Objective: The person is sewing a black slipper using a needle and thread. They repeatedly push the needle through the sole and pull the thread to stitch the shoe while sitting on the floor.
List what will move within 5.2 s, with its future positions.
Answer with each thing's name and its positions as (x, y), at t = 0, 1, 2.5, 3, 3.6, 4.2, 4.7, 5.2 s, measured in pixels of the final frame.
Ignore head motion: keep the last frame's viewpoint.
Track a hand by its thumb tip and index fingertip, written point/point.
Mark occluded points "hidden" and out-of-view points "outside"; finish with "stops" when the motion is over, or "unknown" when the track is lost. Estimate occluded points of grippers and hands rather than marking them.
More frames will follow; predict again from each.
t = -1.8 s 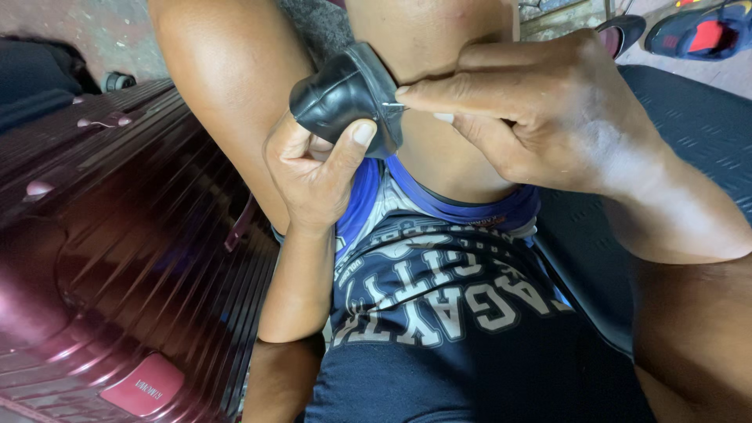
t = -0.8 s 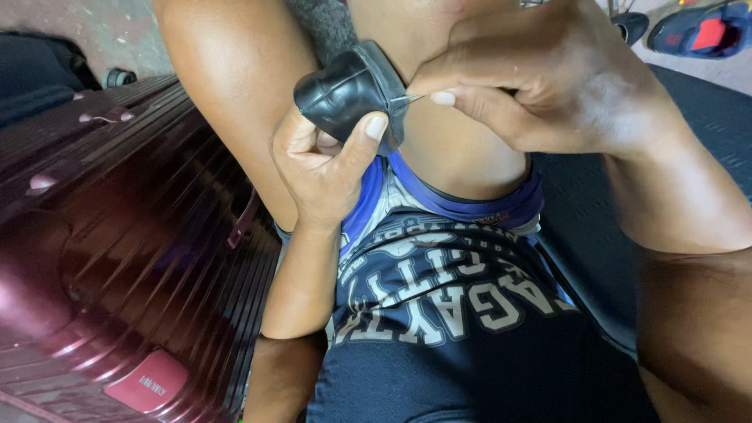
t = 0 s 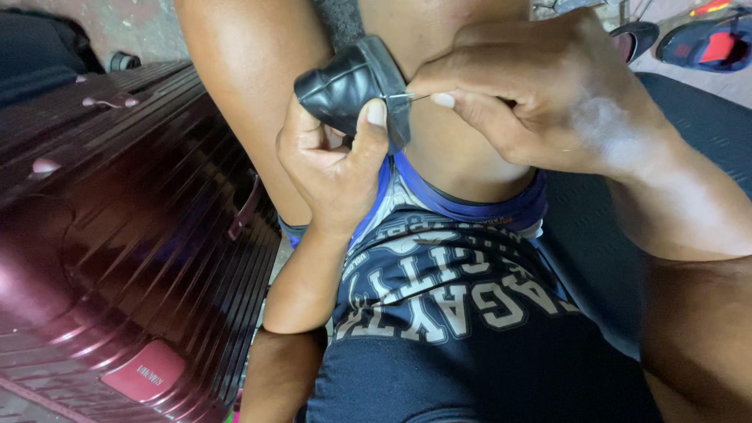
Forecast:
black leather slipper: (353, 89) (368, 99) (385, 115) (369, 121) (351, 115) (351, 109) (334, 116) (325, 137)
yellow-handled stitching needle: (411, 95) (417, 106) (497, 95) (491, 99) (398, 123) (426, 90) (535, 60) hidden
black sewing thread: hidden hidden hidden (328, 153) hidden hidden (421, 87) (423, 129)
left hand: (377, 103)/(363, 104) (404, 126)/(379, 97) (356, 168)/(338, 149) (309, 163)/(320, 175) (357, 125)/(368, 113) (357, 128)/(362, 116) (300, 147)/(307, 131) (363, 135)/(357, 138)
right hand: (434, 95)/(425, 83) (466, 106)/(463, 102) (472, 106)/(485, 98) (448, 102)/(458, 102) (408, 129)/(428, 125) (441, 108)/(499, 89) (474, 81)/(548, 65) (410, 181)/(440, 119)

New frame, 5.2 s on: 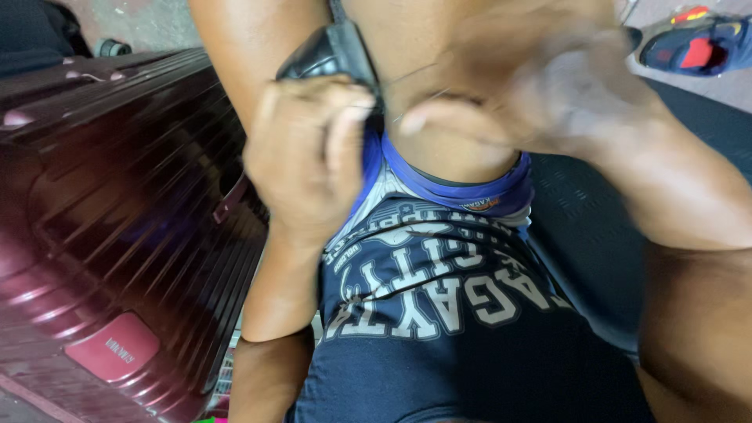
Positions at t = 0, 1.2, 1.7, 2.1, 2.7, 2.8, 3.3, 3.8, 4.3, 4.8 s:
black leather slipper: (331, 61) (331, 61) (331, 61) (378, 79) (404, 90) (409, 83) (390, 61) (388, 46) (388, 41) (372, 59)
yellow-handled stitching needle: hidden hidden (455, 93) (441, 80) (514, 67) (525, 53) (468, 60) (442, 32) (529, 47) (472, 59)
black sewing thread: (423, 85) (379, 63) (397, 99) (518, 20) (378, 85) (376, 83) (403, 73) (430, 64) (456, 54) outside
left hand: (361, 92)/(355, 93) (411, 139)/(299, 50) (274, 105)/(267, 85) (389, 104)/(387, 98) (213, 113)/(208, 125) (304, 143)/(317, 131) (379, 75)/(381, 55) (382, 70)/(391, 67) (397, 87)/(389, 67) (392, 102)/(377, 95)
right hand: (407, 146)/(438, 83) (511, 80)/(504, 37) (412, 119)/(397, 58) (406, 118)/(396, 39) (437, 97)/(450, 11) (441, 103)/(454, 19) (407, 114)/outside (426, 113)/(453, 7) (467, 58)/(491, 63) (425, 58)/(448, 81)

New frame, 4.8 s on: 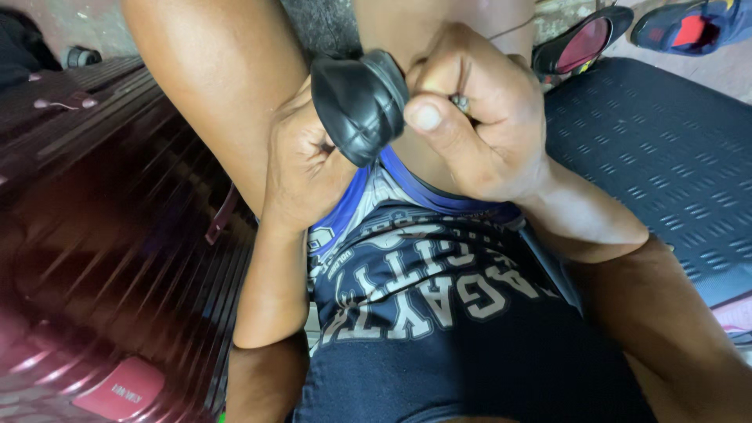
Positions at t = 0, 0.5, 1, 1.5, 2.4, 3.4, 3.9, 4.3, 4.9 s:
black leather slipper: (358, 106) (334, 72) (324, 87) (332, 86) (327, 88) (329, 95) (332, 94) (338, 92) (338, 103)
yellow-handled stitching needle: (459, 103) (498, 96) (464, 117) (465, 120) (378, 94) (387, 104) (387, 101) (389, 103) (401, 109)
black sewing thread: (508, 32) (417, 79) (483, 44) (483, 44) hidden hidden hidden hidden hidden
left hand: (380, 133)/(365, 125) (344, 119)/(337, 66) (329, 105)/(331, 75) (343, 111)/(344, 82) (361, 104)/(345, 80) (361, 116)/(345, 96) (360, 114)/(348, 89) (365, 118)/(356, 93) (368, 121)/(354, 87)
right hand: (412, 107)/(436, 120) (494, 42)/(476, 44) (432, 100)/(404, 82) (439, 103)/(400, 84) (427, 99)/(398, 77) (431, 102)/(395, 89) (433, 97)/(398, 85) (434, 102)/(414, 93) (407, 113)/(440, 124)

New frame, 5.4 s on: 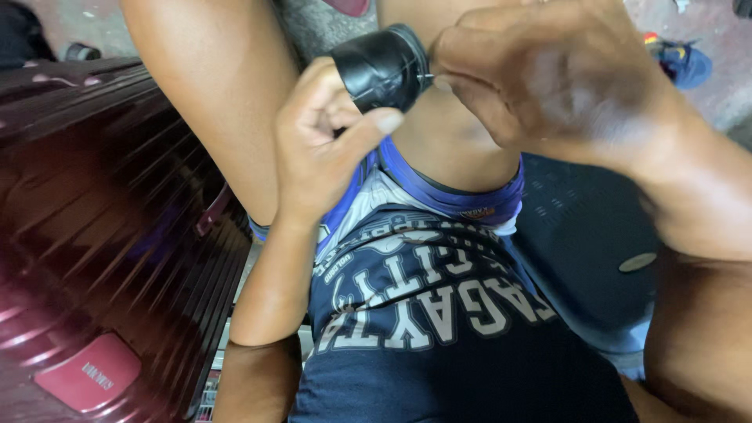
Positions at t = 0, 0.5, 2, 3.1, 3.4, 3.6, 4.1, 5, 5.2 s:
black leather slipper: (380, 71) (374, 63) (385, 63) (383, 60) (379, 60) (375, 58) (372, 59) (362, 46) (362, 46)
yellow-handled stitching needle: (429, 76) (420, 69) (437, 66) (442, 60) (441, 58) (437, 55) (419, 59) hidden hidden
left hand: (381, 108)/(372, 78) (386, 94)/(382, 72) (362, 77)/(375, 69) (373, 76)/(382, 88) (370, 74)/(378, 85) (362, 70)/(374, 64) (368, 73)/(380, 68) (354, 109)/(332, 89) (415, 112)/(397, 81)
right hand: (447, 80)/(462, 77) (430, 71)/(447, 69) (455, 67)/(467, 62) (457, 78)/(483, 47) (449, 83)/(494, 50) (443, 76)/(505, 45) (422, 81)/(471, 63) (452, 98)/(485, 77) (444, 102)/(472, 80)

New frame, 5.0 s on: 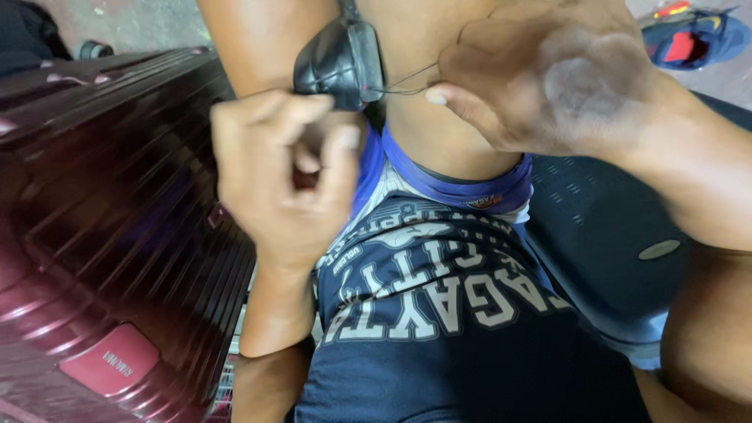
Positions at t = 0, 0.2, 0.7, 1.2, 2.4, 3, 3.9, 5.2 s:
black leather slipper: (338, 65) (338, 65) (338, 65) (338, 65) (338, 65) (338, 65) (406, 91) (404, 83)
yellow-handled stitching needle: hidden hidden hidden hidden hidden (398, 134) (511, 101) (495, 77)
black sewing thread: (408, 85) (413, 87) hidden hidden (413, 48) (427, 27) (537, 23) (304, 143)
left hand: (342, 119)/(318, 101) (405, 121)/(383, 92) (336, 110)/(321, 98) (355, 108)/(340, 37) (404, 143)/(315, 47) (375, 137)/(323, 79) (361, 92)/(334, 137) (229, 141)/(219, 155)
right hand: (445, 103)/(479, 80) (437, 107)/(466, 84) (380, 141)/(399, 86) (431, 121)/(441, 78) (428, 77)/(417, 43) (420, 110)/(400, 70) (452, 120)/(454, 55) (440, 111)/(433, 35)

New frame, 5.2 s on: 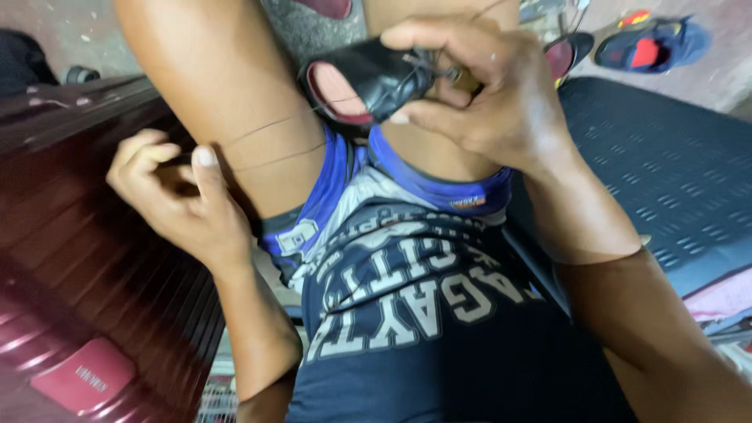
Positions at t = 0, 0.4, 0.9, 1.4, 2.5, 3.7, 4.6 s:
black leather slipper: (367, 82) (359, 87) (354, 80) (335, 79) (331, 84) (324, 105) (288, 113)
yellow-handled stitching needle: (456, 78) (445, 80) (419, 89) (380, 77) (417, 40) (397, 127) hidden
black sewing thread: (270, 141) (470, 13) outside outside outside (449, 23) (395, 74)
left hand: (201, 144)/(191, 159) (366, 116)/(354, 109) (351, 99)/(355, 103) (336, 90)/(333, 82) (338, 111)/(343, 125) (292, 114)/(333, 84) (256, 117)/(301, 83)
right hand: (408, 112)/(395, 39) (399, 117)/(384, 46) (382, 135)/outside (379, 103)/(385, 39) (373, 48)/(392, 65) (375, 104)/(378, 91) (472, 29)/(461, 45)

